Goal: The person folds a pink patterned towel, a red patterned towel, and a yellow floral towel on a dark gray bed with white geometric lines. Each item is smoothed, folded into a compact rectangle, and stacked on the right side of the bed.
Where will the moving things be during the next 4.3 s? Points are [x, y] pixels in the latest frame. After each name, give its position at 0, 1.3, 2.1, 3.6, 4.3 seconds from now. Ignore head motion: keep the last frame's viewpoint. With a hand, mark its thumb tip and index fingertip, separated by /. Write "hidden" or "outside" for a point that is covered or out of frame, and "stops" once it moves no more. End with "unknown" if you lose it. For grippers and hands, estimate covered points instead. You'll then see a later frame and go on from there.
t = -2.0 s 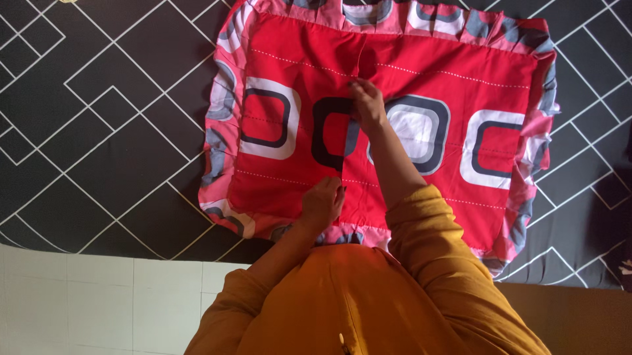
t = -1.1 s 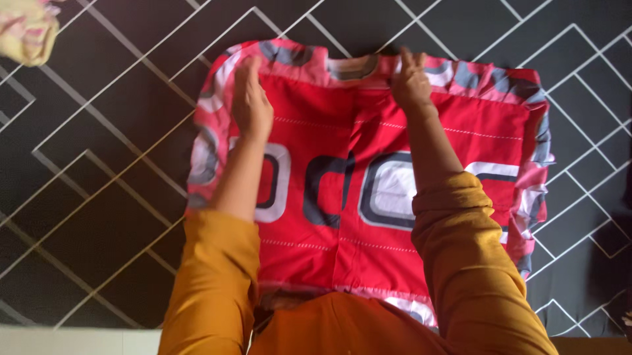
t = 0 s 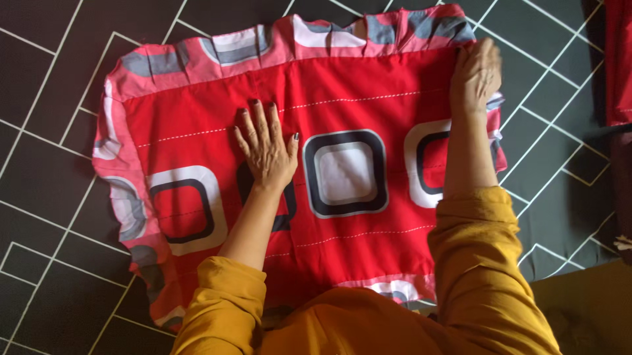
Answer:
red patterned pillowcase with pink ruffle: [301, 168] [348, 141] [374, 128] [326, 139] [333, 144]
left hand: [295, 133]/[269, 103] [327, 264]/[317, 236] [285, 269]/[295, 255] [180, 261]/[169, 251] [280, 226]/[263, 208]
right hand: [472, 46]/[484, 46] [472, 214]/[502, 190] [511, 217]/[508, 207] [524, 148]/[523, 146] [385, 176]/[387, 153]

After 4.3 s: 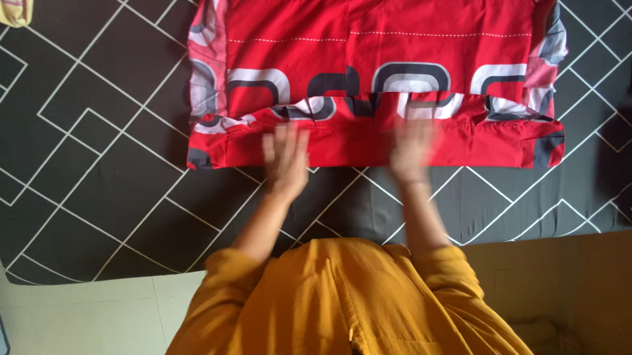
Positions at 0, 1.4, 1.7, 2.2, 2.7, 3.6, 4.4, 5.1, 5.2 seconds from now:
red patterned pillowcase with pink ruffle: [373, 79] [373, 79] [373, 79] [373, 79] [381, 87] [403, 115] [387, 132] [393, 112] [402, 118]
left hand: [299, 151]/[291, 127] [300, 160]/[286, 126] [374, 159]/[377, 125] [396, 158]/[402, 124] outside [371, 110]/[380, 107] [406, 132]/[415, 94] [237, 77]/[236, 65] [238, 85]/[239, 79]
right hand: [403, 135]/[413, 111] [408, 147]/[426, 120] [457, 145]/[484, 118] [523, 132]/[559, 116] [531, 17]/outside [553, 134]/[557, 125] [470, 112]/[495, 87] [415, 74]/[413, 37] [317, 71]/[327, 38]

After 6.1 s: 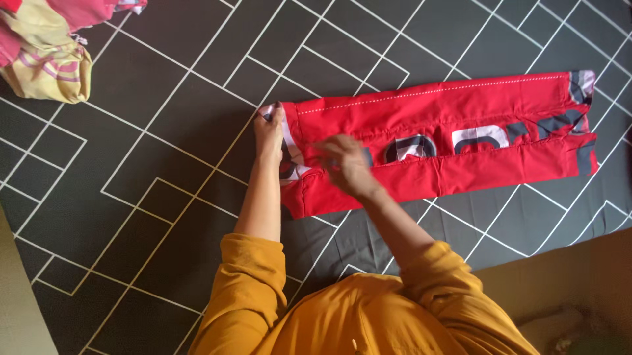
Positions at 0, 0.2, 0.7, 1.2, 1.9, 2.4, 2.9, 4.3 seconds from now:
red patterned pillowcase with pink ruffle: [434, 146] [433, 147] [436, 157] [442, 163] [416, 163] [447, 153] [446, 153] [498, 159]
left hand: [279, 104]/[281, 106] [276, 111]/[281, 112] [274, 115]/[265, 117] [349, 153]/[337, 124] [431, 165]/[427, 134] [442, 164]/[453, 153] [453, 160]/[453, 127] [474, 194]/[476, 167]
right hand: [321, 159]/[314, 146] [367, 165]/[363, 148] [369, 172]/[364, 167] [410, 165]/[426, 139] [555, 131]/[562, 136] [596, 125]/[623, 120] [533, 126]/[552, 98] outside

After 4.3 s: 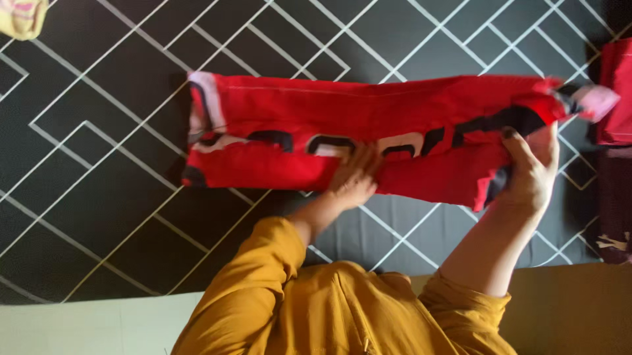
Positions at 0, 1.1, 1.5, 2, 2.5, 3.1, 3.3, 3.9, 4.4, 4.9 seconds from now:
red patterned pillowcase with pink ruffle: [380, 138] [307, 136] [313, 140] [313, 140] [313, 140] [312, 146] [292, 134] [258, 111] [261, 120] [270, 119]
left hand: [374, 183]/[378, 154] [232, 124]/[223, 118] [288, 135]/[289, 104] [261, 131]/[243, 104] [262, 147]/[237, 121] [319, 130]/[311, 103] [308, 177]/[309, 153] [218, 119]/[210, 101] [246, 117]/[228, 87] [244, 138]/[217, 122]
right hand: [507, 135]/[534, 99] [322, 136]/[320, 119] [305, 134]/[314, 103] [367, 125]/[394, 106] [409, 158]/[433, 140] [381, 159]/[388, 135] [332, 142]/[350, 98] [269, 110]/[261, 81] [256, 84]/[257, 50] [298, 141]/[321, 120]

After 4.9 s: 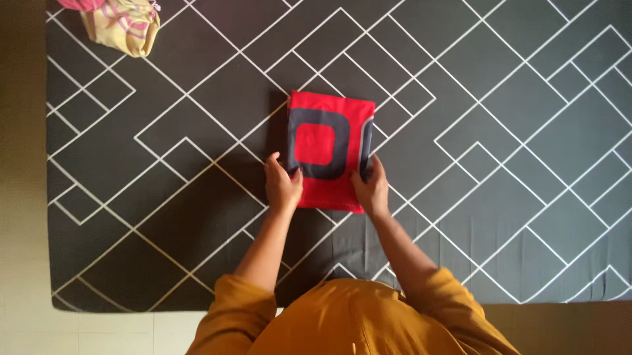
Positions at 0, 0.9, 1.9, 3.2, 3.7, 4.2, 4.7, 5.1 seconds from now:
red patterned pillowcase with pink ruffle: [330, 151] [421, 243] outside outside outside stops
left hand: [300, 168]/[277, 153] [382, 238]/[391, 231] outside [625, 213]/outside [521, 237]/[510, 210] [386, 238]/[349, 228] [238, 227]/[188, 228] [180, 163]/[142, 155]
right hand: [353, 172]/[374, 153] [453, 250]/[453, 238] outside outside [511, 215]/[518, 188] [433, 211]/[432, 183] [317, 195]/[302, 169] [257, 165]/[232, 141]

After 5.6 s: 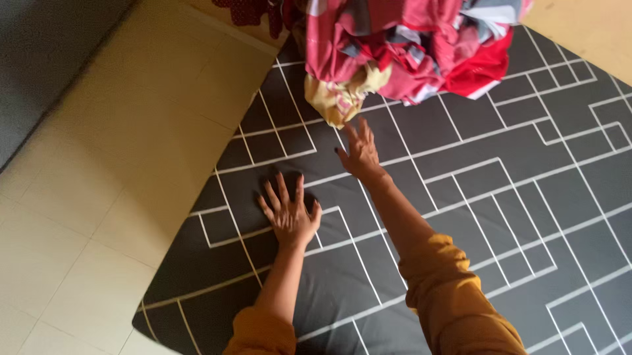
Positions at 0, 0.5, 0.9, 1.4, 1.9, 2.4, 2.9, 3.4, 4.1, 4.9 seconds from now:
yellow floral cloth: [338, 97] [334, 143] [353, 211] [401, 299] [428, 320] [429, 316] [440, 328] [480, 354] outside outside
left hand: [316, 202]/[299, 175] [310, 192]/[291, 168] [367, 213]/[355, 182] outside [450, 299]/[445, 279] [400, 348]/[412, 340] outside/[450, 352] [478, 315]/[475, 307] outside outside
right hand: [336, 151]/[343, 117] [339, 192]/[337, 188] [351, 327]/[338, 324] [429, 277]/[449, 261] outside outside outside outside outside outside

